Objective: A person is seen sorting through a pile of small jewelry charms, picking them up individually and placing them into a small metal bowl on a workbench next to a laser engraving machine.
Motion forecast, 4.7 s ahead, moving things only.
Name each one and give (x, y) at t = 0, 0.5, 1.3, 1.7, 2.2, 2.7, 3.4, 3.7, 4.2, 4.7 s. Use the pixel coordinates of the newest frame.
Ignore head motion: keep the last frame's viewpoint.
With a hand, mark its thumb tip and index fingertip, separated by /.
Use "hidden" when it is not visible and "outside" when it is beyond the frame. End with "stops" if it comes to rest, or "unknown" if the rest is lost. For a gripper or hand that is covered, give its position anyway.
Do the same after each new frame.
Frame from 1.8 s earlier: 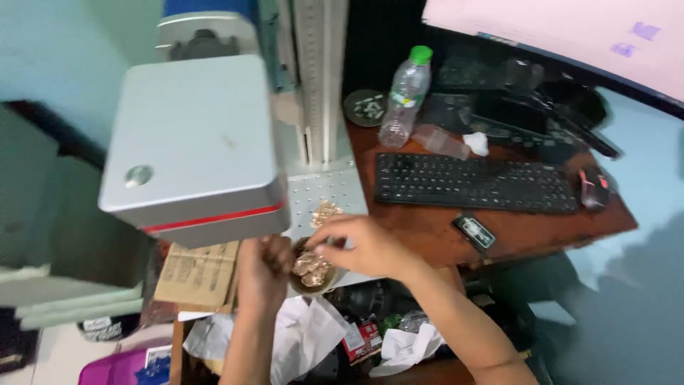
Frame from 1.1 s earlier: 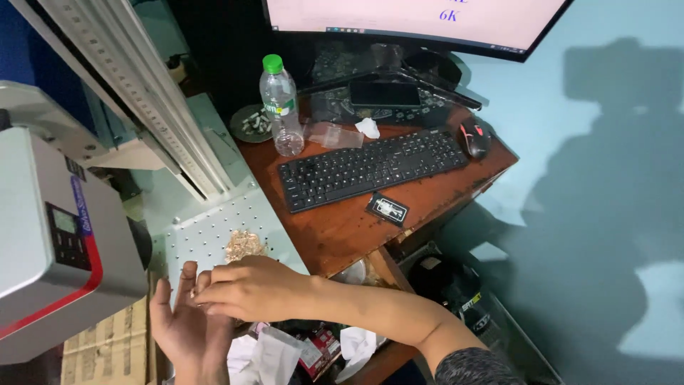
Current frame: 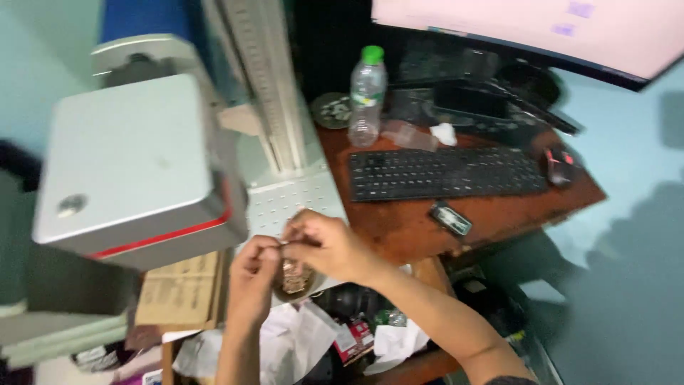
small bunch of rose-gold charms: hidden hidden hidden (237, 259) (278, 260) (270, 266) hidden hidden hidden (246, 266)
small rose-gold charm: (283, 243) (280, 258) (283, 260) hidden hidden hidden hidden hidden hidden hidden
small rose-gold charm: hidden hidden hidden hidden (268, 250) (281, 232) (283, 243) (288, 250) (289, 252) (297, 230)
left hand: (274, 249)/(278, 254) (275, 252)/(273, 259) (273, 256)/(272, 268) (209, 233)/(229, 239) (232, 237)/(278, 211) (265, 229)/(282, 242) (285, 245)/(287, 251) (295, 256)/(293, 257) (295, 259)/(294, 260) (216, 235)/(234, 249)
right hand: (283, 255)/(284, 243) (283, 259)/(279, 247) (285, 253)/(284, 254) (287, 261)/(283, 253) (276, 253)/(268, 245) (289, 229)/(282, 228) (285, 243)/(280, 229) (287, 245)/(289, 233) (289, 245)/(289, 231) (288, 239)/(287, 230)

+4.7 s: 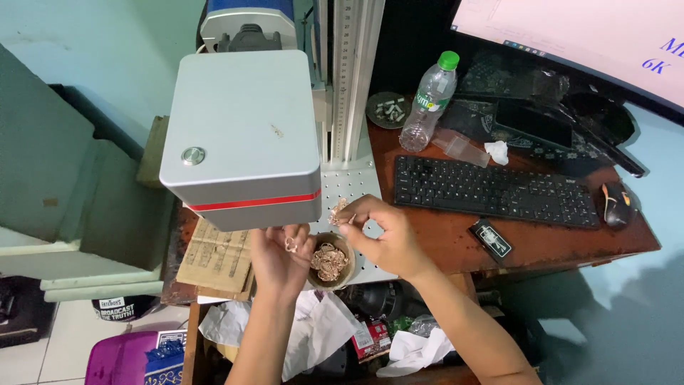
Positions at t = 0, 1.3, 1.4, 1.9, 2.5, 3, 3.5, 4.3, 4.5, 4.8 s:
small rose-gold charm: hidden hidden hidden hidden hidden hidden (341, 225) (334, 237) (335, 244) (339, 253)
left hand: (267, 211)/(282, 227) (321, 223)/(332, 249) (326, 227)/(332, 249) (330, 241)/(328, 248) (269, 206)/(290, 214) (269, 208)/(294, 213) (317, 217)/(328, 236) (331, 244)/(322, 227) (332, 249)/(324, 226) (336, 256)/(328, 229)
right hand: (340, 227)/(341, 218) (339, 235)/(336, 232) (337, 235)/(334, 234) (342, 235)/(341, 231) (340, 243)/(333, 239) (366, 228)/(369, 226) (347, 230)/(345, 222) (342, 248)/(334, 228) (340, 249)/(336, 240) (342, 249)/(341, 247)

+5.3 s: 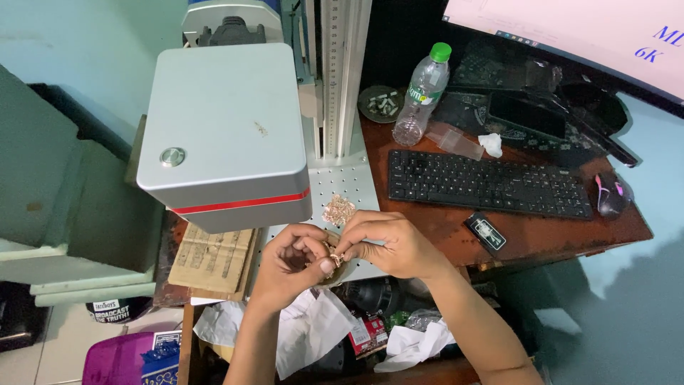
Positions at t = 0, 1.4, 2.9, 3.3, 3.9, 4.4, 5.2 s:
small bunch of rose-gold charms: hidden hidden (308, 236) (310, 236) (318, 244) (314, 250) (310, 244)
left hand: (333, 265)/(325, 234) (263, 209)/(284, 224) (305, 214)/(330, 200) (300, 212)/(328, 193) (318, 212)/(340, 228) (341, 241)/(345, 255) (339, 236)/(339, 245)
right hand: (338, 253)/(338, 254) (350, 215)/(346, 210) (316, 243)/(301, 223) (325, 249)/(321, 240) (348, 243)/(345, 239) (349, 238)/(344, 233) (348, 239)/(338, 232)

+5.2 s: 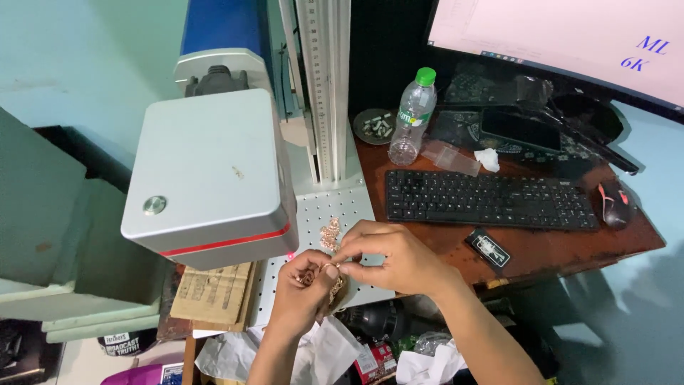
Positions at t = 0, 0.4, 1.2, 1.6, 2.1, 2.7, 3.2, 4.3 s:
small bunch of rose-gold charms: (307, 276) (304, 275) (292, 268) (318, 275) hidden hidden hidden (302, 267)
small rose-gold charm: hidden hidden hidden hidden (323, 252) (332, 265) (336, 276) hidden
left hand: (335, 266)/(336, 275) (333, 268)/(334, 276) (246, 237)/(291, 216) (276, 242)/(329, 225) (310, 241)/(315, 274) (324, 269)/(330, 274) (329, 278)/(331, 287) (254, 242)/(306, 214)
right hand: (343, 269)/(332, 263) (343, 265)/(334, 261) (331, 270)/(320, 255) (316, 273)/(310, 263) (333, 252)/(324, 247) (338, 262)/(337, 255) (338, 266)/(336, 265) (309, 286)/(301, 287)

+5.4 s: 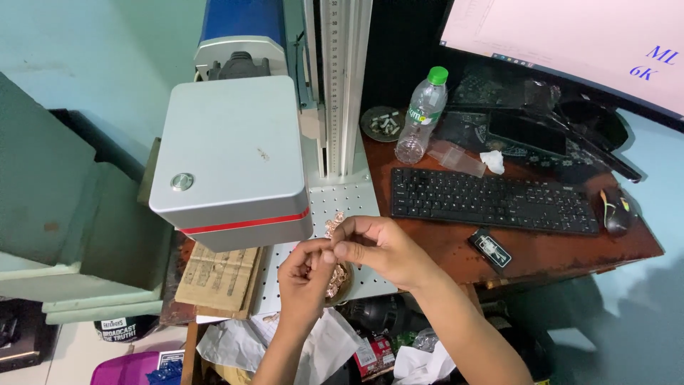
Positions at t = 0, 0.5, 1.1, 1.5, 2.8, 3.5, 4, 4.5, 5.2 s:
small bunch of rose-gold charms: hidden hidden (295, 260) (295, 256) (320, 267) hidden hidden hidden hidden
rose-gold heart charm: (331, 249) (329, 258) (337, 257) (347, 269) hidden hidden hidden hidden hidden
small rose-gold charm: hidden hidden hidden hidden hidden (337, 256) (330, 262) (336, 271) hidden
left hand: (330, 254)/(335, 249) (322, 255)/(325, 263) (275, 231)/(290, 242) (258, 231)/(291, 203) (278, 231)/(324, 208) (335, 258)/(344, 259) (328, 263)/(325, 269) (330, 270)/(338, 267) (253, 223)/(279, 214)
right hand: (335, 248)/(334, 247) (334, 266)/(323, 249) (343, 253)/(338, 248) (351, 258)/(350, 262) (326, 262)/(312, 255) (335, 265)/(339, 253) (334, 266)/(329, 258) (341, 267)/(336, 260) (342, 241)/(328, 237)

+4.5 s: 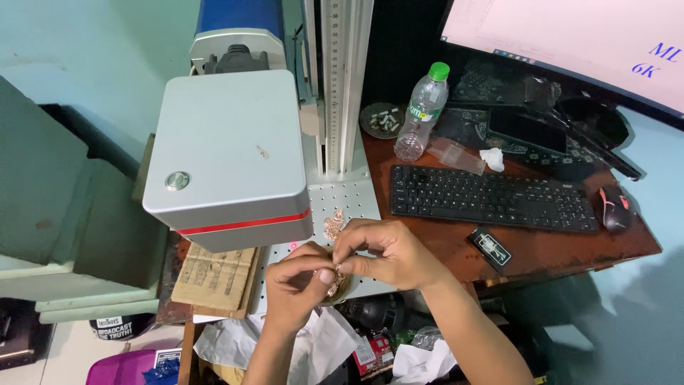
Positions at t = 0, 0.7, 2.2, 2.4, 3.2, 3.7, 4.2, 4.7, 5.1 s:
pile of rose-gold charms: (333, 224) (333, 224) (333, 224) (333, 224) (289, 243) (279, 245) stops
left hand: (331, 270)/(338, 267) (251, 222)/(278, 212) (263, 222)/(285, 221) (258, 221)/(277, 223) (278, 230)/(290, 229) (260, 224)/(270, 219) (258, 221)/(269, 216) (265, 227)/(277, 221) (277, 231)/(276, 235)
right hand: (342, 267)/(336, 260) (342, 240)/(328, 236) (323, 216)/(334, 214) (328, 192)/(338, 194) (290, 236)/(295, 224) (336, 240)/(335, 217) (341, 225)/(338, 228) (307, 220)/(305, 213) (345, 230)/(337, 226)

